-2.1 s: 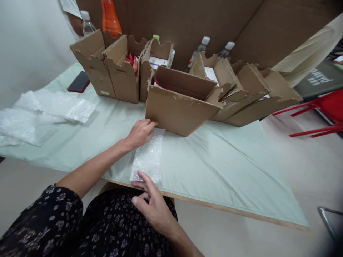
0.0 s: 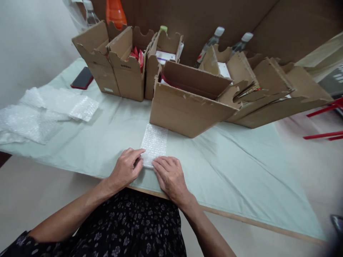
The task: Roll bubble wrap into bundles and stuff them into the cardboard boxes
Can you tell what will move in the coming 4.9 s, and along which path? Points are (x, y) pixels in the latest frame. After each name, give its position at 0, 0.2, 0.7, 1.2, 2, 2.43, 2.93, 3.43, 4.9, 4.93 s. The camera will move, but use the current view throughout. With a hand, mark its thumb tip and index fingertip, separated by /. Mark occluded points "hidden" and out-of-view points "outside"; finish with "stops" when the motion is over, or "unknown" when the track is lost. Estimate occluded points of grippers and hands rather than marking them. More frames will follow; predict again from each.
bubble wrap sheet: (154, 146) (153, 146) (152, 143) (154, 152) (151, 158) (165, 167) (234, 129) (260, 46) (187, 91) (187, 91)
left hand: (140, 157)/(145, 151) (142, 162)/(145, 152) (144, 150)/(147, 145) (144, 156)/(147, 150) (149, 158)/(153, 154) (158, 169)/(165, 150) (173, 100)/(183, 82) (166, 109)/(174, 107) stops
right hand: (155, 168)/(149, 165) (155, 163)/(149, 161) (155, 161)/(151, 155) (161, 161)/(158, 153) (157, 164)/(155, 159) (161, 164)/(160, 162) (239, 130)/(238, 126) (265, 47)/(265, 40) (198, 90)/(196, 94) (198, 91)/(197, 96)

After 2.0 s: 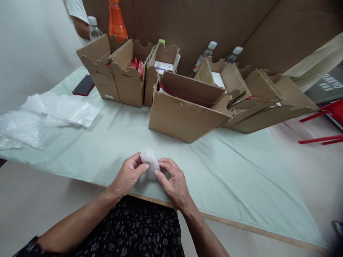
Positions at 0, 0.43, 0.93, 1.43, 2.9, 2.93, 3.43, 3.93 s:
bubble wrap sheet: (150, 163) (164, 172) (228, 136) (248, 63) (185, 99) (185, 99) (189, 99) (191, 100)
left hand: (149, 164)/(152, 159) (157, 174)/(164, 155) (171, 108)/(180, 91) (164, 116)/(173, 114) (165, 116)/(173, 114) (165, 116)/(173, 114) (167, 112)/(176, 106) (166, 113)/(158, 96)
right hand: (156, 170)/(154, 165) (160, 169)/(159, 167) (234, 137)/(232, 133) (252, 63)/(252, 56) (195, 98)/(193, 102) (195, 98)/(194, 103) (200, 97)/(204, 100) (210, 131)/(217, 119)

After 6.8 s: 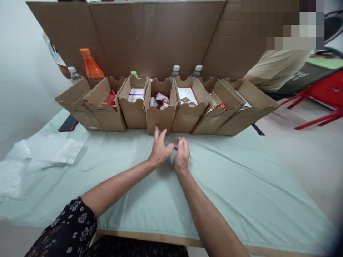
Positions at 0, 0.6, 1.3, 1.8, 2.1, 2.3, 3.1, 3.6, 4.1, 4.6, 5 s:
cardboard box with red-and-white snack bag: (161, 111) (151, 101) stops
cardboard box with white-and-purple cartons: (135, 104) (135, 104) (129, 106) (162, 154) (178, 147) (180, 140) (182, 140) (177, 142) (157, 135) (155, 129) (153, 127)
bubble wrap sheet: (56, 149) (56, 149) (56, 149) (56, 149) (56, 149) (56, 149) (56, 149) (130, 179) (138, 181) (138, 181) (140, 184)
left hand: (170, 147)/(166, 131) (160, 201)/(169, 187) (144, 165)/(146, 157) (124, 159)/(128, 146) (143, 175)/(137, 150) (140, 176)/(142, 154) (93, 164)/(87, 148) (148, 190)/(151, 182) (138, 156)/(128, 135) (131, 152)/(129, 135) (119, 169)/(122, 164)

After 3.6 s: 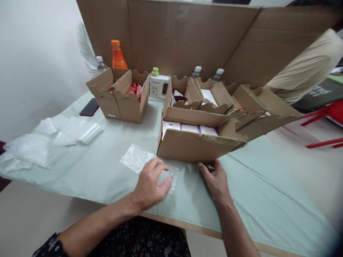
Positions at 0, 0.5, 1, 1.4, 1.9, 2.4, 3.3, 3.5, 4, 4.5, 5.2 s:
cardboard box with white-and-purple cartons: (197, 138) (180, 129) (177, 123) stops
bubble wrap sheet: (147, 166) (153, 170) (153, 170) (155, 173) (164, 170) (162, 169) (158, 164) (158, 163) (159, 165) (163, 174) (162, 182)
left hand: (168, 176)/(170, 170) (156, 146)/(149, 126) (147, 143)/(147, 127) (136, 157)/(138, 153) (148, 166)/(152, 164) (148, 164)/(150, 163) (143, 160)/(144, 159) (147, 167)/(147, 160) (151, 171)/(150, 163) (142, 156)/(141, 158) (139, 159)/(142, 146)
right hand: (200, 162)/(204, 161) (187, 150)/(191, 149) (192, 151)/(189, 145) (176, 170)/(176, 172) (178, 183)/(177, 175) (180, 181)/(174, 180) (178, 171)/(174, 170) (178, 169)/(174, 171) (172, 173)/(177, 178) (190, 163)/(193, 162) (187, 161)/(190, 151)

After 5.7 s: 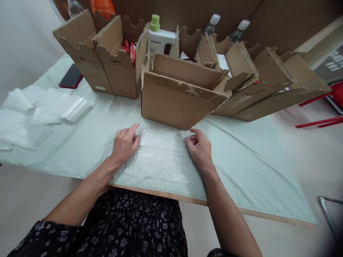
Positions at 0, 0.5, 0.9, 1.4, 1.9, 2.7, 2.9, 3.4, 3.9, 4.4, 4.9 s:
left hand: (136, 135)/(140, 125) (136, 135)/(139, 126) (134, 132)/(137, 123) (158, 156)/(157, 140) (164, 158)/(162, 137) (145, 163)/(146, 146) (144, 167)/(145, 148) (145, 171)/(152, 154) (135, 153)/(137, 155) (141, 143)/(140, 146) (139, 142)/(138, 139)
right hand: (188, 140)/(188, 131) (190, 125)/(192, 123) (196, 131)/(197, 125) (157, 151)/(160, 136) (171, 149)/(175, 133) (181, 170)/(181, 154) (191, 183)/(186, 168) (194, 168)/(188, 167) (190, 171)/(190, 166) (192, 165)/(192, 168) (193, 160)/(198, 149)

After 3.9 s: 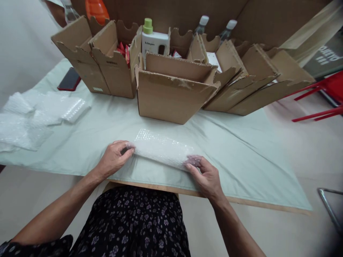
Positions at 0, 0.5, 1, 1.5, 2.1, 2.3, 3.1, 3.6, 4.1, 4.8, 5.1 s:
bubble wrap sheet: (162, 150) (163, 150) (164, 149) (165, 151) (149, 158) (151, 158) (149, 149) (153, 154) (153, 152) (153, 150) (154, 147)
left hand: (133, 148)/(135, 150) (138, 139)/(138, 142) (137, 139)/(136, 137) (138, 140)/(138, 142) (140, 129)/(144, 121) (142, 135)/(145, 127) (141, 167)/(146, 166) (143, 167)/(145, 169) (141, 163)/(144, 158) (144, 161)/(146, 158) (145, 150)/(146, 145)
right hand: (187, 163)/(186, 159) (188, 158)/(189, 161) (190, 154)/(194, 144) (188, 152)/(189, 152) (161, 176)/(152, 164) (162, 175)/(153, 171) (164, 174)/(158, 163) (159, 170)/(160, 176) (159, 165)/(160, 157) (160, 161)/(157, 157) (158, 165)/(155, 156)

